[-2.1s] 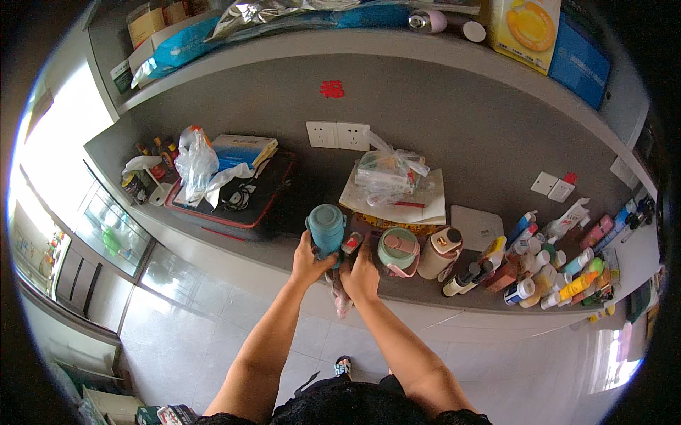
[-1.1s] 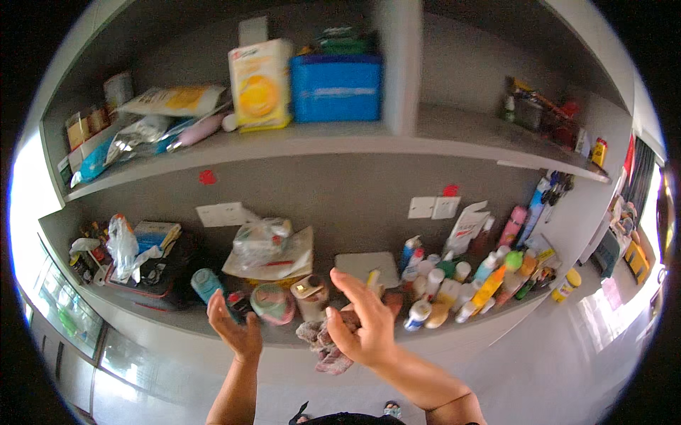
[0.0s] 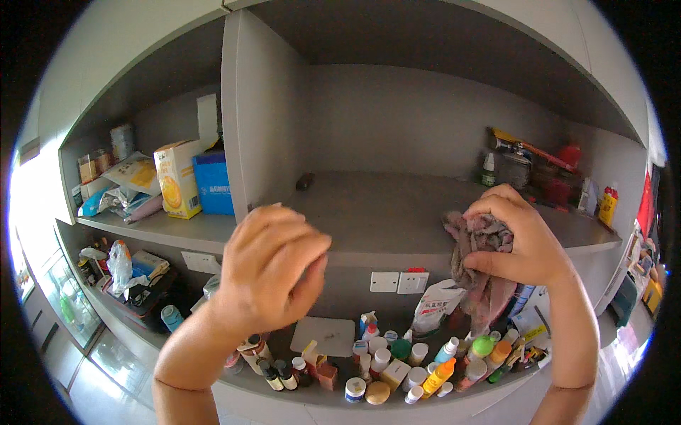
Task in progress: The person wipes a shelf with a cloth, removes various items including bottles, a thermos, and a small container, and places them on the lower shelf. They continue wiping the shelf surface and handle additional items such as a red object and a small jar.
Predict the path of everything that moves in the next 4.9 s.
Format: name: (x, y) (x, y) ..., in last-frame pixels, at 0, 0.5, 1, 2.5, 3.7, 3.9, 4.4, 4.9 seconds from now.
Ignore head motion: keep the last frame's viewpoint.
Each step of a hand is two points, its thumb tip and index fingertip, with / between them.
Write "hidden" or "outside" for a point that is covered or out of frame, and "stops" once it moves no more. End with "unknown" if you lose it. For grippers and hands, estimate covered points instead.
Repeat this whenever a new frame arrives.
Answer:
pink-gray cleaning cloth: (481, 260) (472, 254) (477, 254) (556, 331) (545, 382) (554, 368) (595, 227) (560, 221)
small black and red tool: (304, 182) (300, 186) (297, 189) (507, 302) (528, 359) (540, 356) hidden hidden
left hand: (320, 253)/(328, 237) (318, 179)/(314, 172) (312, 192)/(300, 187) (497, 320)/(512, 290) (529, 363)/(521, 356) (539, 361)/(535, 353) (541, 235)/(545, 224) (406, 279)/(411, 267)
right hand: (469, 261)/(476, 217) (464, 267)/(465, 220) (467, 260)/(468, 222) (550, 311)/(558, 273) (555, 365)/(552, 363) (561, 351)/(561, 348) (607, 201)/(611, 186) (561, 206)/(557, 189)

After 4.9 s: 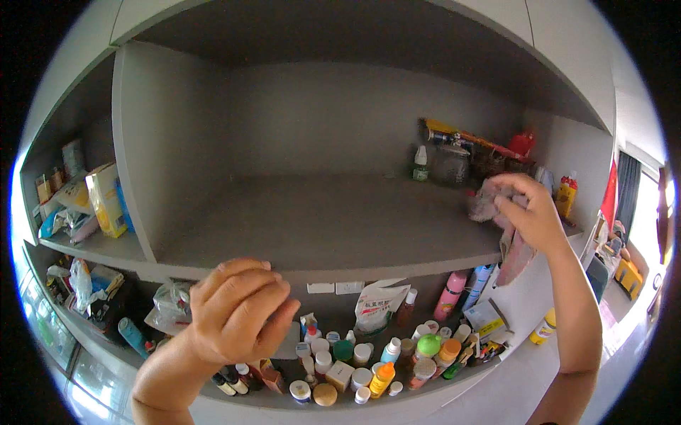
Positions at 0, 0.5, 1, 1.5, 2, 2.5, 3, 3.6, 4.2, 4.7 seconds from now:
pink-gray cleaning cloth: (500, 218) (476, 165) (371, 179) (340, 180) (329, 168) (287, 179) (281, 211) (279, 208) (243, 232) (291, 189)
left hand: (289, 296)/(284, 286) (287, 295)/(284, 288) (296, 289)/(290, 281) (241, 285)/(235, 272) (230, 279)/(223, 267) (231, 284)/(223, 272) (232, 291)/(220, 284) (237, 291)/(220, 284) (190, 226)/(195, 205) (198, 237)/(198, 209)
right hand: (501, 202)/(496, 182) (464, 132)/(456, 116) (372, 182)/(340, 168) (343, 191)/(322, 177) (327, 169)/(317, 162) (299, 171)/(272, 170) (281, 191)/(248, 191) (249, 204)/(236, 200) (257, 208)/(213, 209) (312, 193)/(280, 196)

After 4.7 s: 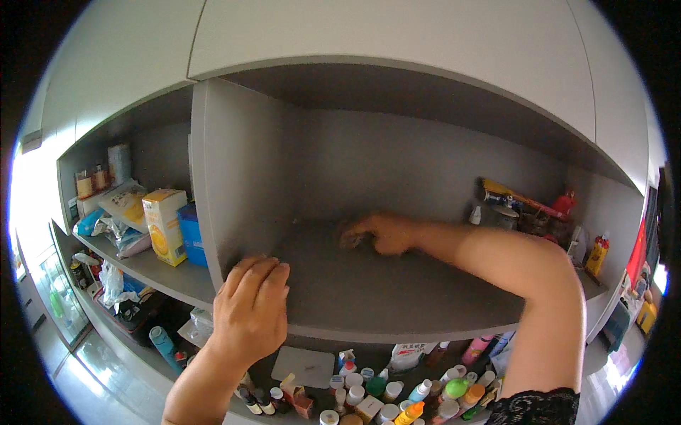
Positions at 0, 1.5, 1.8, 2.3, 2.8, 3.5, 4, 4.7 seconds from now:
pink-gray cleaning cloth: (356, 238) (361, 260) (449, 244) (374, 225) (411, 220) (382, 242) (298, 306) (264, 291)
small white eraser with blue sleeve: hidden (356, 298) (363, 304) (357, 331) (350, 328) (317, 345) (328, 368) (317, 341)
left hand: (280, 289)/(286, 266) (346, 318)/(339, 279) (365, 344)/(358, 307) (345, 341)/(351, 328) (340, 335)/(345, 328) (309, 338)/(312, 339) (314, 365)/(325, 367) (305, 334)/(319, 334)
right hand: (377, 244)/(345, 243) (374, 248)/(341, 245) (439, 242)/(428, 232) (365, 224)/(347, 216) (418, 222)/(393, 210) (397, 255)/(365, 244) (347, 287)/(305, 278) (297, 283)/(254, 274)

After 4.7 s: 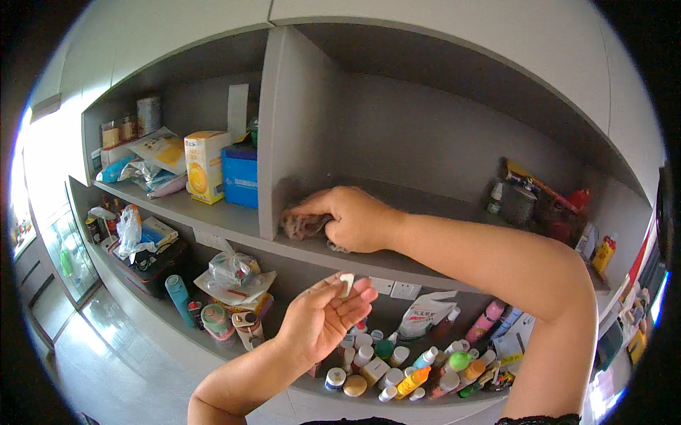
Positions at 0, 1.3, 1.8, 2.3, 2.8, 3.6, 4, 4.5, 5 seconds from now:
pink-gray cleaning cloth: (309, 225) (468, 216) (556, 204) (547, 252) stops
small white eraser with blue sleeve: (346, 285) (416, 316) hidden hidden hidden hidden hidden hidden hidden
left hand: (335, 277)/(349, 278) (411, 309)/(423, 307) (510, 211)/(503, 214) (486, 234)/(478, 230) (483, 238)/(475, 235) (486, 235)/(477, 231) (479, 239)/(470, 233) (485, 244)/(476, 237) (494, 231)/(485, 226)
right hand: (334, 226)/(293, 215) (479, 202)/(446, 173) (561, 196)/(548, 176) (536, 236)/(527, 221) (500, 244)/(494, 237) (507, 254)/(500, 241) (497, 246)/(492, 233) (493, 249)/(485, 237) (503, 240)/(501, 228)

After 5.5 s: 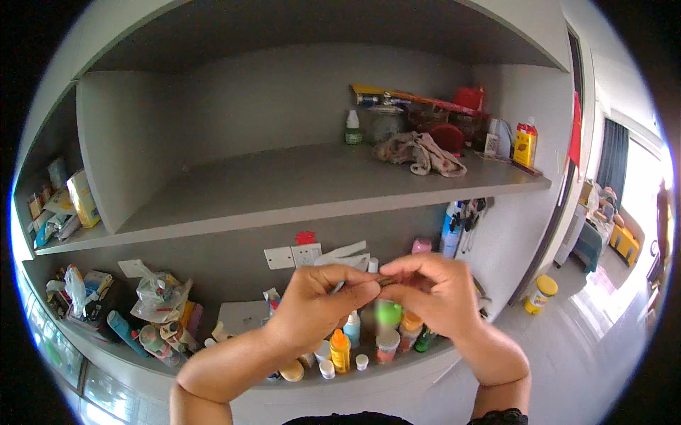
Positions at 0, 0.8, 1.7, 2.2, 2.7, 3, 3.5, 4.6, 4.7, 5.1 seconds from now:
pink-gray cleaning cloth: (418, 153) (418, 153) (418, 153) (418, 153) (418, 153) (418, 153) (418, 153) (418, 153) (411, 157) (381, 126)
small white eraser with blue sleeve: (337, 287) (330, 358) (347, 382) (354, 355) (439, 328) (455, 327) (452, 330) hidden hidden hidden
thin metal pin: (382, 282) (492, 295) (479, 321) (473, 320) (465, 319) (474, 322) (484, 317) hidden hidden hidden
left hand: (375, 282)/(380, 283) (349, 356)/(345, 360) (367, 382)/(361, 384) (381, 355)/(376, 358) (458, 326)/(455, 328) (469, 324)/(466, 325) (466, 325)/(465, 330) (421, 156)/(417, 151) (390, 147)/(383, 144) (313, 158)/(312, 157)
right hand: (384, 289)/(386, 271) (493, 295)/(495, 294) (482, 321)/(480, 319) (481, 322)/(477, 319) (471, 322)/(469, 315) (475, 324)/(472, 323) (482, 321)/(480, 321) (417, 144)/(421, 119) (400, 159)/(403, 135) (375, 132)/(369, 119)

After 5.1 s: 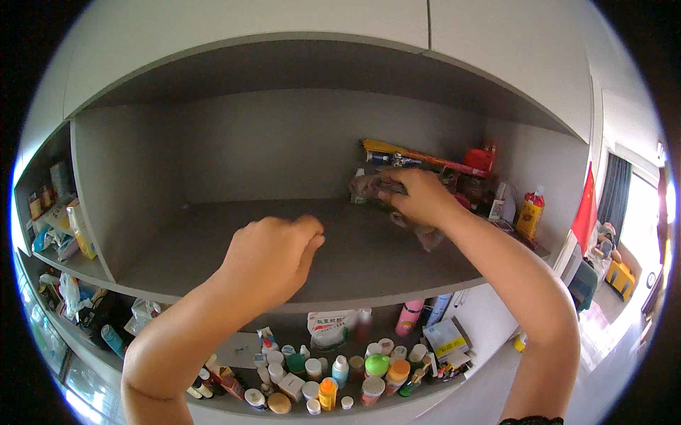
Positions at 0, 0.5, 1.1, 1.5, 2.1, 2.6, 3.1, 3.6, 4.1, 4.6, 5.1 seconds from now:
pink-gray cleaning cloth: (385, 193) (328, 237) (399, 254) (365, 252) (491, 197) (497, 205) (508, 202) (493, 202) (442, 217) (400, 214) (404, 228)
red and black pen: hidden (401, 218) (401, 218) (401, 218) (468, 225) (468, 230) (469, 176) (465, 177) (398, 199) (381, 197) (369, 193)
dark red round container: (449, 206) (449, 206) (449, 206) (449, 206) (449, 206) (449, 206) (446, 208) (425, 205) (356, 218) (350, 220) (344, 217)
left hand: (313, 242)/(311, 237) (286, 257)/(289, 249) (279, 252)/(283, 245) (285, 251)/(290, 242) (438, 225)/(428, 217) (440, 235)/(420, 226) (444, 199)/(432, 178) (421, 202)/(406, 184) (350, 222)/(333, 205) (343, 222)/(324, 206) (336, 227)/(315, 208)
right hand: (378, 202)/(374, 184) (343, 247)/(331, 231) (423, 257)/(403, 241) (386, 252)/(374, 235) (498, 188)/(495, 174) (507, 195)/(503, 184) (521, 191)/(516, 183) (499, 188)/(497, 177) (435, 226)/(434, 213) (402, 217)/(406, 208) (415, 241)/(406, 217)

